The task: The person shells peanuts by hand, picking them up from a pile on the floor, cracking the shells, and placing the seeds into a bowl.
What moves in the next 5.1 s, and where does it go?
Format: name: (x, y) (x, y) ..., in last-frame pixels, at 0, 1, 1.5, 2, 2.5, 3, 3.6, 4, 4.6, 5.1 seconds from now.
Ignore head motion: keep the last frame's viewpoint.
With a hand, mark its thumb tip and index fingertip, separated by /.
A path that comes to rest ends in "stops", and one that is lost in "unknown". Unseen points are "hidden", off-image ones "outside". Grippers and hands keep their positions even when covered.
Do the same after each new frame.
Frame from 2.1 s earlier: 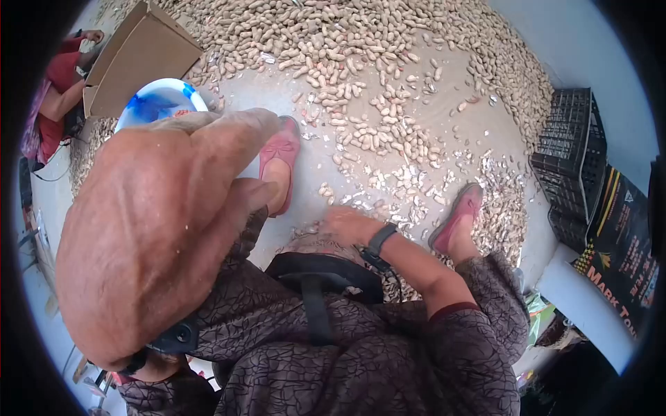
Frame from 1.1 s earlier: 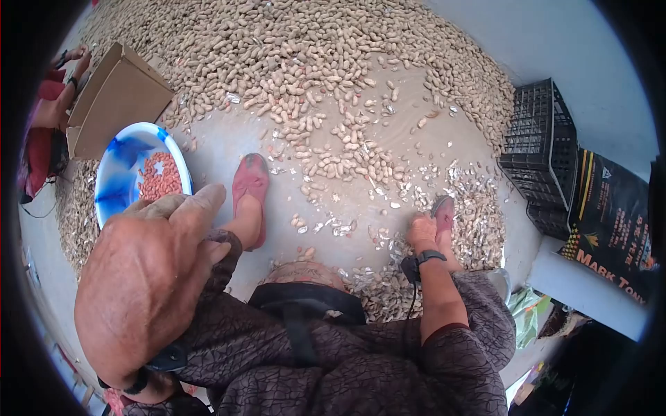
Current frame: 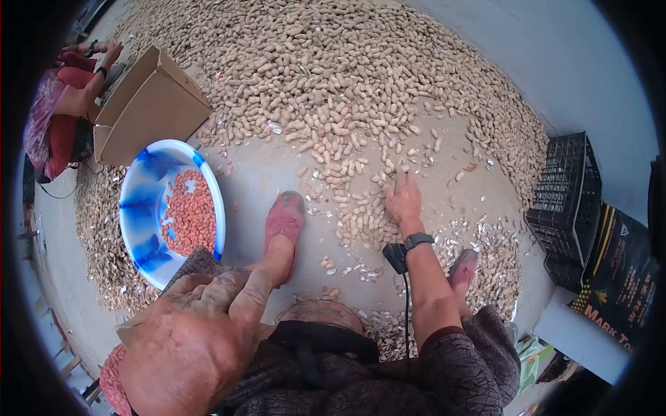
small heap of unshelled peanuts: (369, 213) (365, 227) (371, 238) stops
left hand: (255, 336)/(254, 278) (250, 333)/(264, 282) (250, 353)/(253, 302) (279, 345)/(270, 316) (271, 342)/(273, 333) (315, 359)/(331, 337) (341, 288)/(332, 270) (367, 180)/(361, 167) (322, 233)/(334, 205) (237, 338)/(247, 295)
right hand: (388, 185)/(399, 168) (367, 212)/(371, 199) (414, 222)/(420, 220) (473, 241)/(478, 230) (567, 296)/(571, 279) (576, 304)/(576, 290) (461, 268)/(464, 262) (428, 234)/(433, 230) (415, 236)/(420, 233) (426, 282)/(428, 276)

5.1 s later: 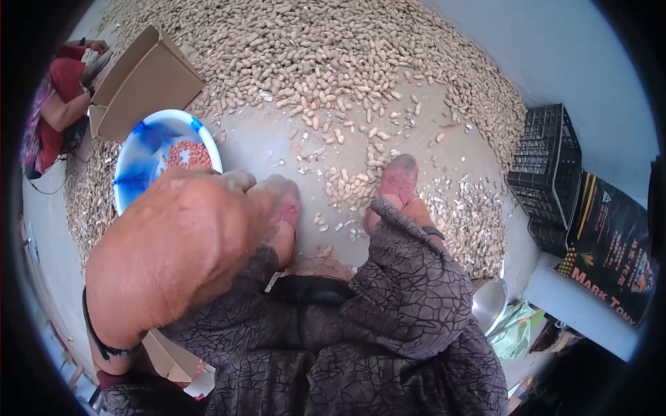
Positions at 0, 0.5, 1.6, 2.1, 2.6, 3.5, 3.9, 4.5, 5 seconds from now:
handful of peanut pods: hidden hidden hidden hidden hidden hidden (405, 207) (401, 201) (397, 196)
left hand: (253, 237)/(265, 191) (241, 240)/(253, 190) (212, 331)/(229, 296) (249, 287)/(252, 253) (349, 413)/(384, 378) (407, 167)/(396, 162) (399, 185)/(392, 174) (378, 201)/(375, 180) (378, 206)/(375, 188)
right hand: (414, 237)/(416, 232) (427, 199)/(425, 198) (433, 206)/(431, 205) (392, 235)/(399, 241) (530, 201)/(527, 197) (401, 195)/(401, 187) (403, 198)/(402, 197) (387, 190)/(394, 187) (397, 188)/(395, 187)

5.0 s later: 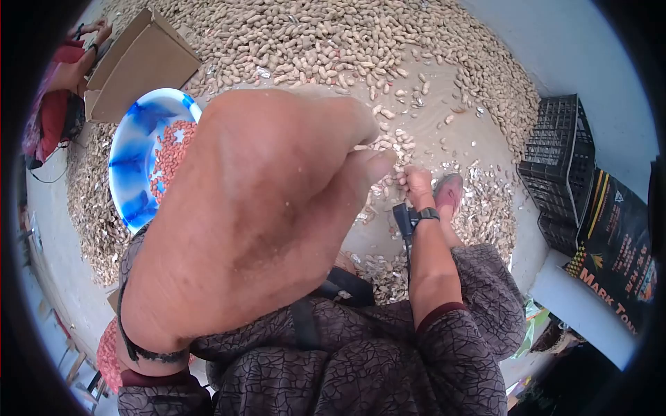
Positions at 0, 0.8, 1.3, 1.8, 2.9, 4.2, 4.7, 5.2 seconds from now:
handful of peanut pods: (402, 179) (380, 213) (364, 151) hidden (400, 147) (400, 142) (442, 161) (519, 269)
peanut pod: hidden hidden hidden hidden hidden hidden (441, 121) (517, 233)
left hand: (361, 171)/(359, 147) (375, 195)/(381, 165) (327, 191)/(336, 159) (323, 204)/(337, 171) (342, 116)/(353, 148) (356, 126)/(382, 108) (445, 149)/(459, 96) (531, 250)/(524, 243)
right hand: (402, 170)/(399, 170) (372, 204)/(375, 211) (357, 152)/(366, 152) (398, 202)/(404, 203) (401, 140)/(396, 139) (412, 125)/(402, 132) (472, 89)/(426, 122) (571, 231)/(529, 205)

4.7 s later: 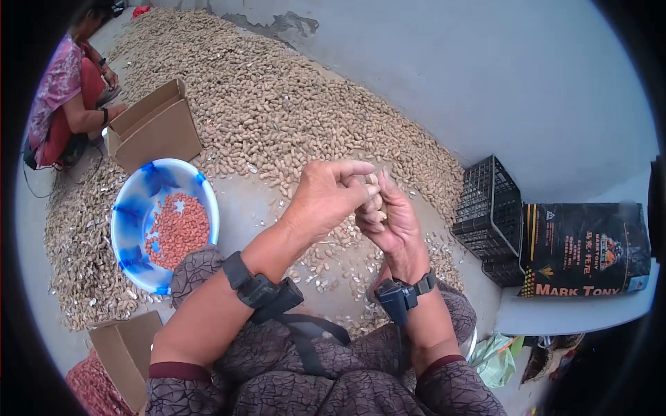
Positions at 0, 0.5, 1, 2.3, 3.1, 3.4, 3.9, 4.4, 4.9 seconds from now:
handful of peanut pods: (375, 198) (427, 241) hidden hidden hidden hidden hidden hidden hidden
peanut pod: (371, 181) (411, 215) (436, 236) (427, 229) (422, 217) (423, 215) (416, 219) stops
left hand: (372, 186)/(377, 172) (409, 208)/(411, 213) (445, 239)/(448, 244) (429, 220)/(435, 219) (418, 211)/(429, 212) (422, 209)/(429, 212) (414, 208)/(409, 220) (416, 207)/(421, 220) (412, 205)/(418, 220)
right hand: (383, 169)/(367, 183) (441, 209)/(419, 209) (440, 236)/(422, 218) (431, 234)/(424, 230) (427, 220)/(422, 220) (428, 218)/(424, 219) (419, 223)/(417, 224) (426, 225)/(421, 224) (423, 229)/(423, 221)

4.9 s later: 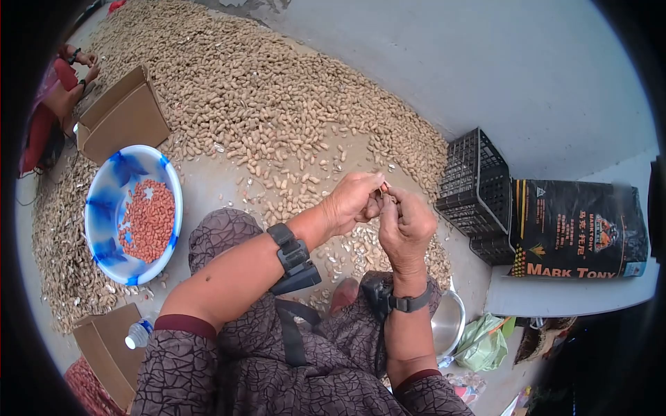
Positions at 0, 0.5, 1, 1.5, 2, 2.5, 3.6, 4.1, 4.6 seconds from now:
peanut pod: (383, 189) (384, 191) (377, 187) (380, 187) (387, 195) (425, 188) hidden hidden hidden
left hand: (381, 174)/(389, 190) (383, 174)/(388, 190) (376, 172)/(384, 188) (382, 174)/(390, 184) (387, 199)/(401, 197) (383, 194)/(392, 198) (390, 180)/(395, 191) (397, 190)/(397, 198) (400, 189)/(405, 199)
right hand: (393, 200)/(392, 191) (396, 205)/(394, 195) (386, 203)/(384, 196) (435, 192)/(440, 188) (393, 203)/(387, 203) (423, 194)/(418, 199) (398, 195)/(399, 186) (398, 199)/(399, 197) (402, 200)/(405, 181)

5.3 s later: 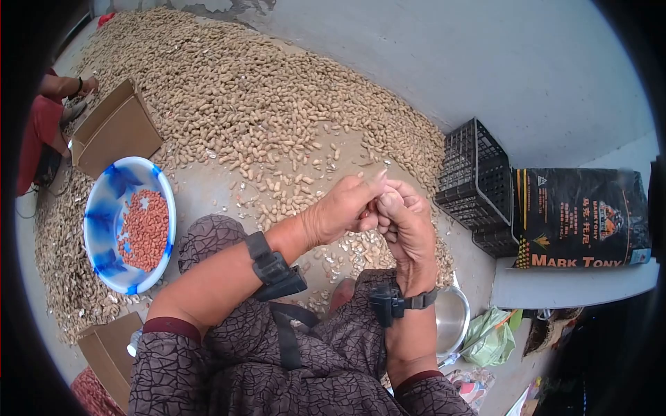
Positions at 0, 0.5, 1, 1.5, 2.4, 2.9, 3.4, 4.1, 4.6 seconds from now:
left hand: (390, 186)/(400, 208) (395, 186)/(403, 205) (386, 179)/(397, 174) (386, 185)/(380, 202) (377, 181)/(381, 201) (375, 180)/(378, 201) (373, 180)/(376, 195) (390, 205)/(394, 213) (384, 180)/(383, 190)
right hand: (383, 195)/(375, 183) (389, 192)/(378, 182) (385, 195)/(385, 185) (378, 199)/(382, 192) (384, 199)/(385, 190) (378, 205)/(382, 191) (421, 191)/(428, 196) (407, 179)/(382, 196) (391, 193)/(390, 190)

